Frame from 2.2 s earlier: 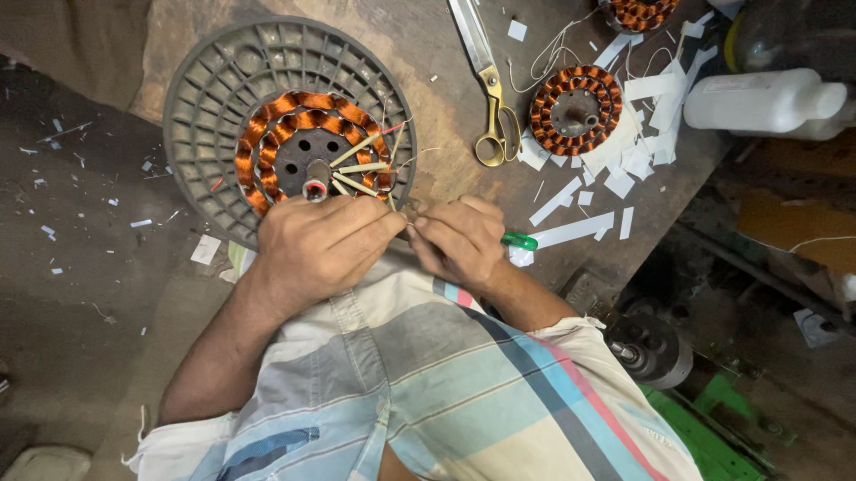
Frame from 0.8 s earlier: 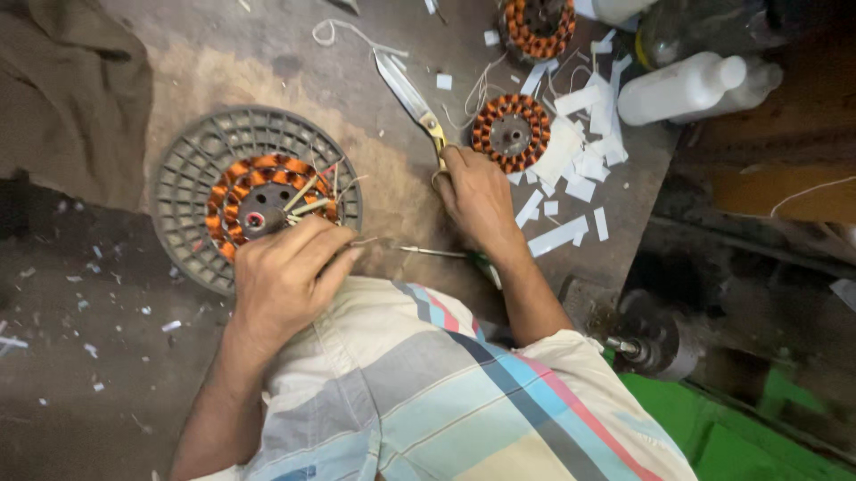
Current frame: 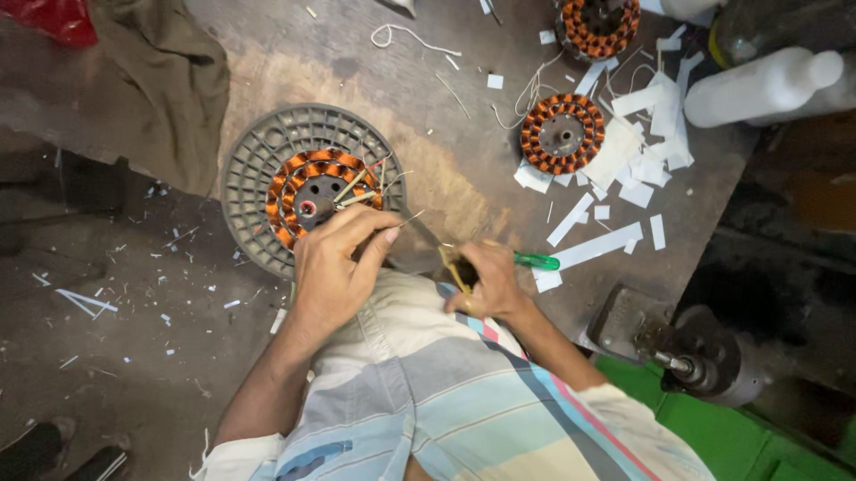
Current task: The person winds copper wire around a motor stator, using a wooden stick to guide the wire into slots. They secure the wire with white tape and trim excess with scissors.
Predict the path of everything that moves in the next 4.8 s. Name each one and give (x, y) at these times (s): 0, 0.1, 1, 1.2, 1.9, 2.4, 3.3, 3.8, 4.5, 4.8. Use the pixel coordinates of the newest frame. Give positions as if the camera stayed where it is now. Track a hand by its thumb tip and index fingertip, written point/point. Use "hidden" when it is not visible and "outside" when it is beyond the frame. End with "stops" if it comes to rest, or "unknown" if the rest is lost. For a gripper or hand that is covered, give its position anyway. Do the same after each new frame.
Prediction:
brass-handled scissors: (444, 250) (433, 247) (476, 254) (452, 240) (418, 216) (419, 224) (419, 199) (416, 208) (447, 229) (427, 213)
left hand: (391, 231)/(394, 223) (389, 242)/(398, 226) (398, 220)/(390, 184) (395, 220)/(394, 185) (393, 229)/(394, 210) (395, 223)/(389, 222) (409, 221)/(385, 157) (407, 224)/(384, 162) (406, 222)/(378, 156) (409, 222)/(385, 160)
right hand: (444, 314)/(460, 261) (429, 310)/(448, 251) (473, 305)/(491, 268) (443, 298)/(469, 256) (422, 285)/(437, 232) (419, 282)/(431, 235) (465, 248)/(442, 251) (434, 263)/(445, 254) (450, 283)/(470, 251) (426, 275)/(453, 232)

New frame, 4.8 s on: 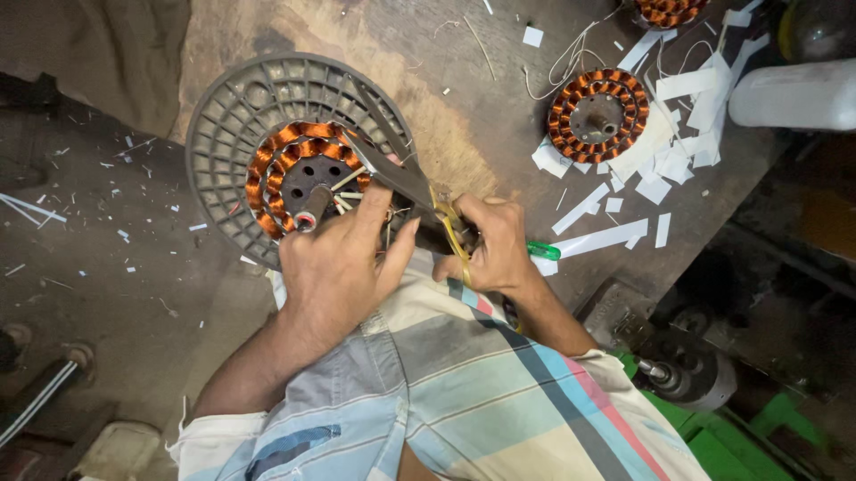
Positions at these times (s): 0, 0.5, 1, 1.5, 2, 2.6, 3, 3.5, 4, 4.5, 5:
brass-handled scissors: (433, 203) (425, 201) (516, 144) (508, 175) stops
copper-wound stator with sleeved leads: (312, 182) (311, 181) (309, 173) (322, 163) (314, 161) (322, 164) (325, 176) (324, 175) (324, 172) (328, 180) (312, 209)
grey plastic spool: (297, 159) (297, 159) (295, 149) (308, 133) (301, 133) (308, 135) (308, 152) (303, 151) (304, 148) (306, 160) (288, 196)
looped white string: outside outside outside outside outside outside outside outside outside (434, 28) (434, 28)
left hand: (414, 226)/(391, 154) (412, 225)/(387, 163) (415, 245)/(383, 161) (406, 227)/(389, 181) (393, 232)/(387, 194) (401, 230)/(394, 195) (407, 229)/(396, 197) (408, 227)/(400, 195) (410, 227)/(401, 197) (412, 241)/(401, 209) (383, 290)/(356, 261)
right hand: (426, 275)/(460, 225) (421, 253)/(445, 223) (501, 186)/(524, 194) (430, 131)/(426, 106) (431, 40)/(416, 15) (438, 74)/(436, 27) outside outside (431, 17)/(428, 2) outside outside

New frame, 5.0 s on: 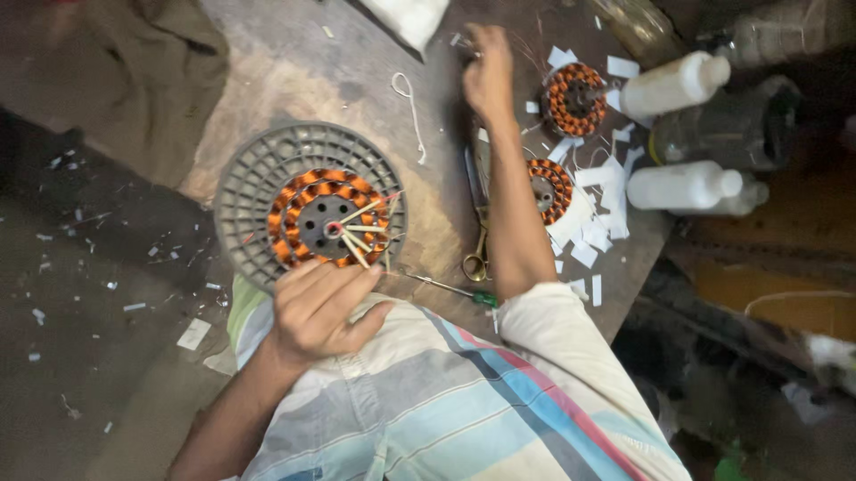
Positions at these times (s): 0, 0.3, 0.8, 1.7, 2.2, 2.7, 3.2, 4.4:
copper-wound stator with sleeved leads: (328, 222) (319, 220) (329, 231) (334, 228) (326, 226) (309, 230) (312, 233) (318, 231)
left hand: (386, 297)/(371, 263) (269, 294)/(211, 254) (306, 273)/(267, 202) (312, 274)/(283, 198) (322, 290)/(316, 276) (347, 291)/(347, 266) (323, 271)/(322, 260) (334, 281)/(349, 271)
right hand: (485, 62)/(471, 20) (418, 139)/(398, 107) (446, 264)/(431, 238) (585, 312)/(558, 292) (479, 294)/(457, 264) (364, 264)/(369, 253) (366, 266)/(359, 257) (367, 274)/(372, 263)

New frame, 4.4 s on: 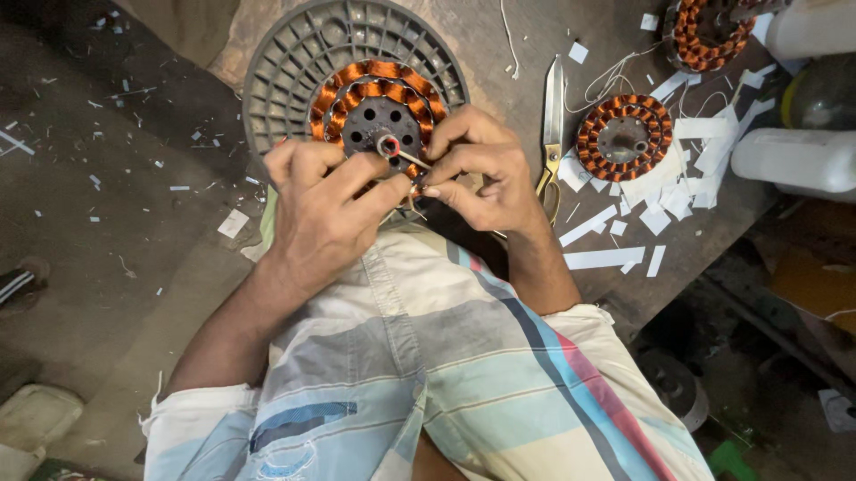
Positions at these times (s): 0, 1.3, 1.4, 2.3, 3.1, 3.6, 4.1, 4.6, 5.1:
left hand: (386, 192)/(407, 183) (375, 193)/(377, 175) (369, 187)/(370, 172) (386, 201)/(394, 192) (403, 204)/(392, 186) (417, 209)/(425, 179) (397, 190)/(398, 177) (389, 187)/(407, 167) (390, 205)/(399, 191)
right hand: (424, 191)/(432, 179) (405, 199)/(403, 180) (399, 200)/(397, 175) (415, 201)/(415, 192) (404, 207)/(411, 186) (433, 208)/(444, 193) (411, 213)/(416, 192) (411, 203)/(417, 189) (420, 210)/(422, 192)

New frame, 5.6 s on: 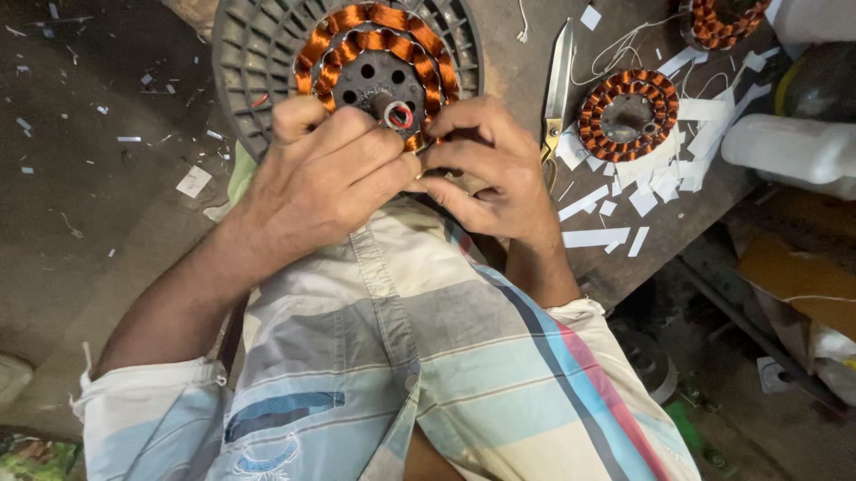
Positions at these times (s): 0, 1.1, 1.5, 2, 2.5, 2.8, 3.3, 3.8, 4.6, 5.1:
copper-wound stator with sleeved leads: (376, 83) (372, 115) (372, 116) (374, 112) (370, 101) (370, 103) (375, 102) (379, 100) (378, 94) (368, 96)
left hand: (403, 193)/(411, 167) (381, 184)/(390, 171) (382, 183)/(385, 174) (389, 177)/(386, 165) (386, 190)/(397, 182) (382, 189)/(393, 184) (378, 184)/(401, 171) (404, 182)/(399, 168) (403, 175)/(400, 162) (402, 163)/(398, 155)
right hand: (425, 185)/(435, 157) (418, 196)/(413, 179) (397, 193)/(408, 171) (413, 192)/(419, 180) (418, 206)/(423, 189) (417, 198)/(426, 184) (418, 189)/(425, 172) (423, 185)/(430, 172) (423, 181)/(427, 164) (420, 173)/(428, 161)

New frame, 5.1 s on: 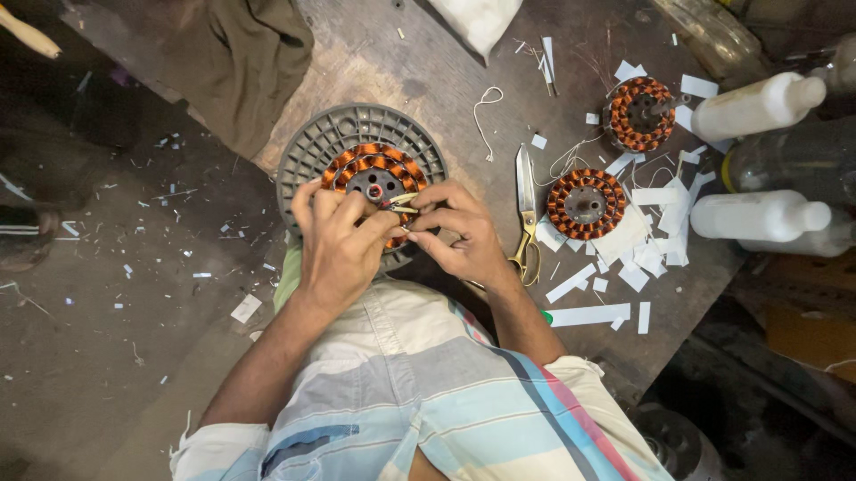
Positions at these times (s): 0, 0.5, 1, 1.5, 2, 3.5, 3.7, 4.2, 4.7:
copper-wound stator with sleeved leads: (374, 188) (380, 188) (383, 200) (377, 185) (375, 192) (380, 199) (377, 194) (373, 202) (375, 223)
left hand: (399, 228)/(396, 223) (401, 233)/(397, 227) (414, 273)/(349, 201) (374, 249)/(349, 154) (376, 223)/(357, 183) (384, 183)/(377, 174) (385, 187)/(365, 188) (360, 191)/(368, 190) (378, 190)/(383, 189)
right hand: (414, 238)/(418, 227) (416, 235)/(419, 226) (438, 198)/(428, 188) (421, 192)/(417, 179) (413, 210)/(421, 210) (400, 211)/(407, 198) (399, 209)/(407, 198) (389, 211)/(391, 192) (384, 211)/(384, 177)

